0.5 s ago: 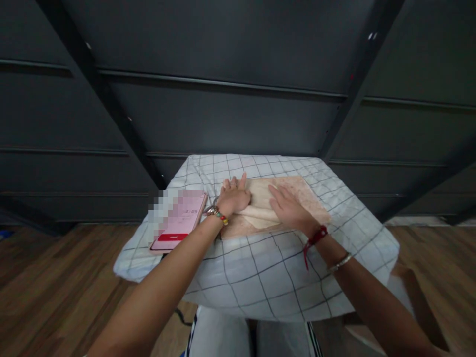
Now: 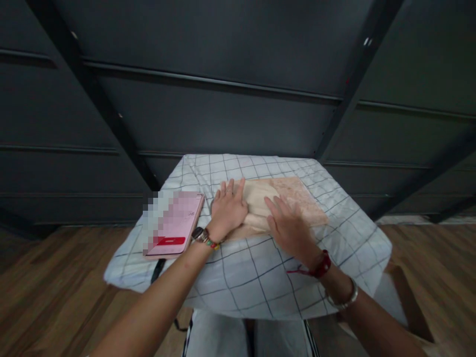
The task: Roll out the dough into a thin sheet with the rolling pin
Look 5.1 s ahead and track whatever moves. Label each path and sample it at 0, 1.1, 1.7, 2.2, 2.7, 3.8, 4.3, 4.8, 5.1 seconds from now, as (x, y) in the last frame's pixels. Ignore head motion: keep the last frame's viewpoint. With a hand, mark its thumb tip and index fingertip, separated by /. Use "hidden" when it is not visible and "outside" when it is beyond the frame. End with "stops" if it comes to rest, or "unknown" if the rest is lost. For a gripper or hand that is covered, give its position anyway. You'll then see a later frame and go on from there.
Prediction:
wooden rolling pin: (258, 222) (253, 206) (257, 216) (258, 211) (255, 220) (255, 200) (256, 205) (254, 210) (255, 205)
left hand: (243, 197)/(242, 177) (240, 185)/(240, 168) (242, 199)/(243, 181) (242, 199)/(245, 182) (237, 204)/(240, 186) (244, 175)/(243, 166) (246, 186)/(245, 175) (247, 191)/(249, 177) (250, 191)/(251, 176)
right hand: (270, 213)/(265, 196) (262, 206)/(258, 200) (271, 210)/(265, 198) (272, 214)/(263, 209) (270, 221)/(263, 210) (268, 198)/(263, 191) (267, 197)/(262, 192) (265, 204)/(257, 196) (265, 198)/(260, 191)

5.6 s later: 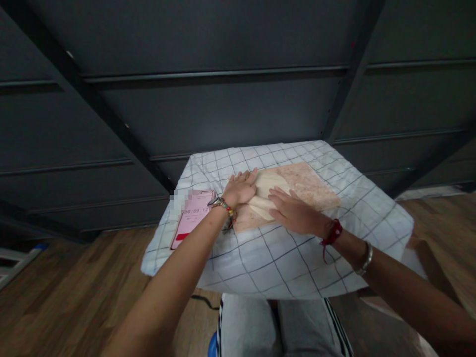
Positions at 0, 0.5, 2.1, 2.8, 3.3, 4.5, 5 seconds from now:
wooden rolling pin: (263, 203) (263, 211) (264, 193) (261, 196) (259, 200) (260, 206) (259, 213)
left hand: (253, 186)/(255, 170) (249, 194)/(251, 176) (254, 181)/(256, 159) (252, 181)/(252, 164) unknown
right hand: (272, 206)/(267, 198) (268, 223)/(267, 204) (271, 197)/(266, 190) (267, 202)/(266, 193) (264, 207)/(266, 191) (261, 214)/(264, 197) (252, 231)/(257, 205)

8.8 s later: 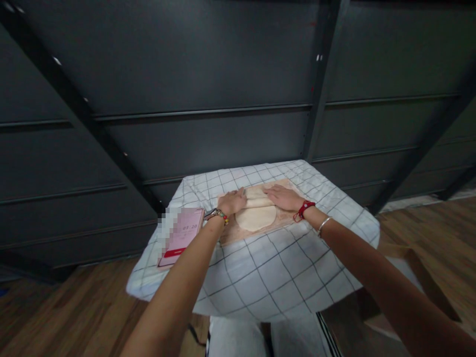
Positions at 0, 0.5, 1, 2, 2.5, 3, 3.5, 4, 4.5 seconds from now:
left hand: (245, 195)/(245, 190) (242, 187)/(240, 179) (243, 188)/(239, 177) (240, 184)/(239, 177) (243, 192)/(241, 183) (247, 200)/(242, 188) (244, 196)/(246, 188) stops
right hand: (268, 195)/(263, 194) (265, 187)/(260, 185) (264, 186)/(261, 187) unknown

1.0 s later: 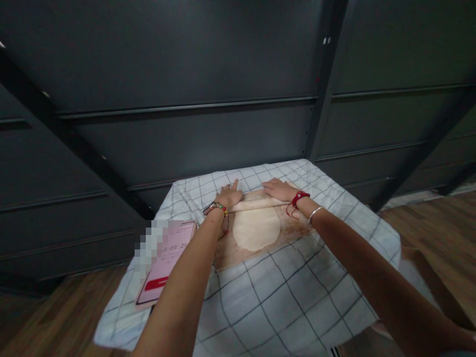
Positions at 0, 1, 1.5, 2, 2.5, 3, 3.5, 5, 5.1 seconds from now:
wooden rolling pin: (255, 204) (255, 204) (257, 207) (257, 212) (257, 214) (257, 221) (257, 214) (256, 212) (257, 219)
left hand: (241, 194)/(236, 182) (238, 191)/(237, 182) (241, 200)/(238, 189) (247, 209)/(241, 195) (242, 205)/(245, 194) (244, 206)/(245, 194) (244, 205)/(243, 192) (250, 203)/(246, 193) (249, 209)/(246, 198)

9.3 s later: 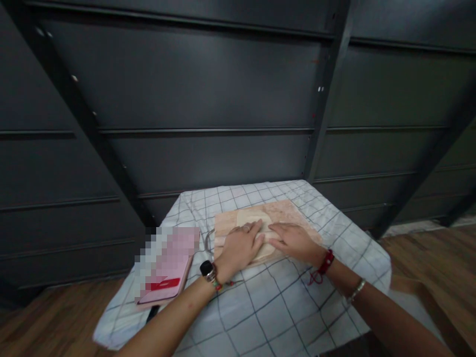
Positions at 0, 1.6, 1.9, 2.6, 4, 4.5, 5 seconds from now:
wooden rolling pin: (263, 238) (257, 217) (258, 220) (260, 222) (262, 227) stops
left hand: (263, 235)/(261, 222) (249, 202)/(249, 199) (251, 206)/(252, 204) (256, 214)/(258, 210) (258, 215)/(260, 208) (260, 215)/(261, 206) (261, 224)/(262, 212)

